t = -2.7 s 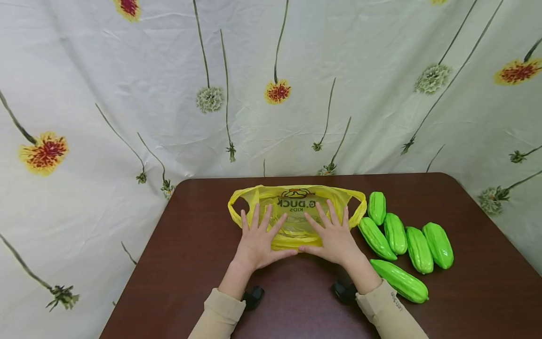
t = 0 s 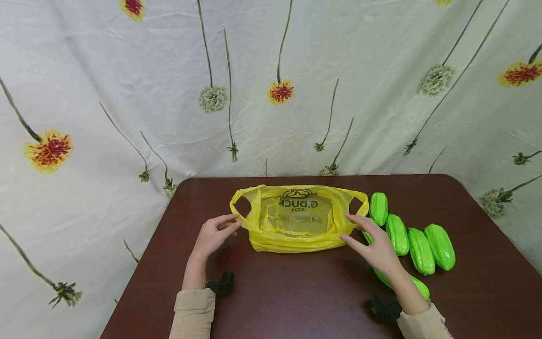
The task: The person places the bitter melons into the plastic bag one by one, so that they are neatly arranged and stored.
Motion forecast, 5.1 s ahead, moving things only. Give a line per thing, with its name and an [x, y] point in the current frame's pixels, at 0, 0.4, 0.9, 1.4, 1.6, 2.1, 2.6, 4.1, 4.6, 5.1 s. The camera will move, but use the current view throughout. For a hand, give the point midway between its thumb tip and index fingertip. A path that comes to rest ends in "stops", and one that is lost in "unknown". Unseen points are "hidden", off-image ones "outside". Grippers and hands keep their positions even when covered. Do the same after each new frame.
green bitter melon: [408, 284] [408, 284] [408, 284] [408, 284] [408, 284] [408, 284] [401, 285] [399, 278] [395, 275] [386, 268]
right hand: [333, 226] [343, 230] [351, 236] [363, 243] [368, 247] [378, 260] [379, 264] [378, 261] [376, 256] [368, 249]

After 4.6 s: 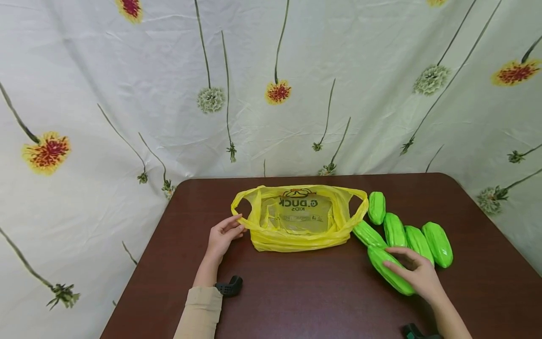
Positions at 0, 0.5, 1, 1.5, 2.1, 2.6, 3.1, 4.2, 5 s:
green bitter melon: [391, 270] [382, 263] [368, 251] [348, 240] [324, 225] [307, 218] [295, 214] [274, 207] [268, 211]
right hand: [374, 254] [366, 248] [354, 237] [337, 225] [314, 210] [299, 203] [288, 199] [268, 193] [263, 197]

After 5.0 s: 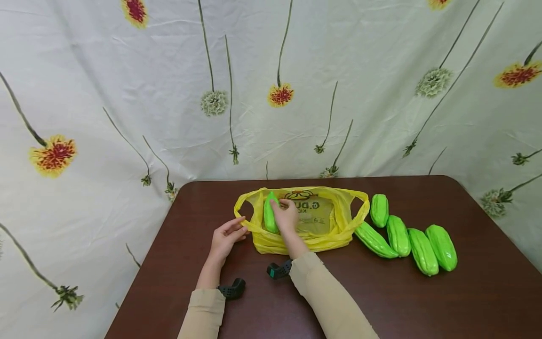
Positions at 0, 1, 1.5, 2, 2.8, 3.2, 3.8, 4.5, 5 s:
right hand: [266, 199] [270, 200] [277, 199] [290, 197] [325, 195] [348, 196] [371, 204] [362, 214] [366, 216]

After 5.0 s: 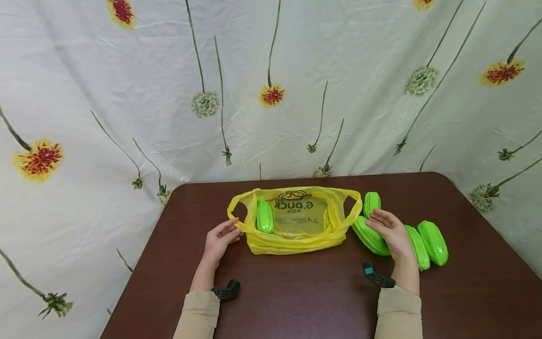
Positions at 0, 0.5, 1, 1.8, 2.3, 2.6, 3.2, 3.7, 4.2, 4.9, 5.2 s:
green bitter melon: [370, 236] [371, 235] [371, 234] [373, 230] [376, 223] [377, 218] [374, 210] [362, 207] [346, 207] [310, 212] [300, 214]
green bitter melon: [372, 204] [372, 204] [371, 199] [361, 198] stops
right hand: [359, 214] [357, 216] [358, 218] [365, 213] [369, 206] [371, 203] [370, 194] [359, 191] [342, 192] [305, 198] [296, 200]

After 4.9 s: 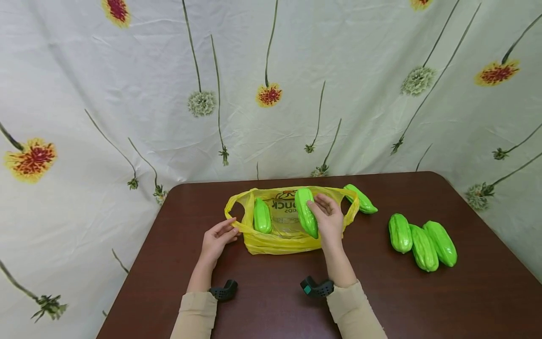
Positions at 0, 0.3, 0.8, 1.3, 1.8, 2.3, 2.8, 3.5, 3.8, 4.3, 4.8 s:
green bitter melon: [307, 212] [298, 214] [286, 214] [280, 211] [278, 213] [277, 217] stops
right hand: [302, 197] [293, 200] [282, 198] [276, 197] [273, 198] [272, 203] [272, 206] [270, 207] [272, 206] [275, 203] [283, 201]

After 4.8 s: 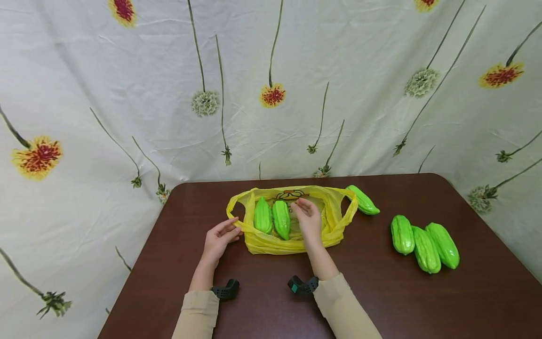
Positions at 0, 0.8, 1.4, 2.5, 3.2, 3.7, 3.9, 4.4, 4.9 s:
right hand: [285, 201] [319, 189] [355, 186] [398, 203] [405, 212] [404, 214] [401, 214] [397, 216] [390, 220]

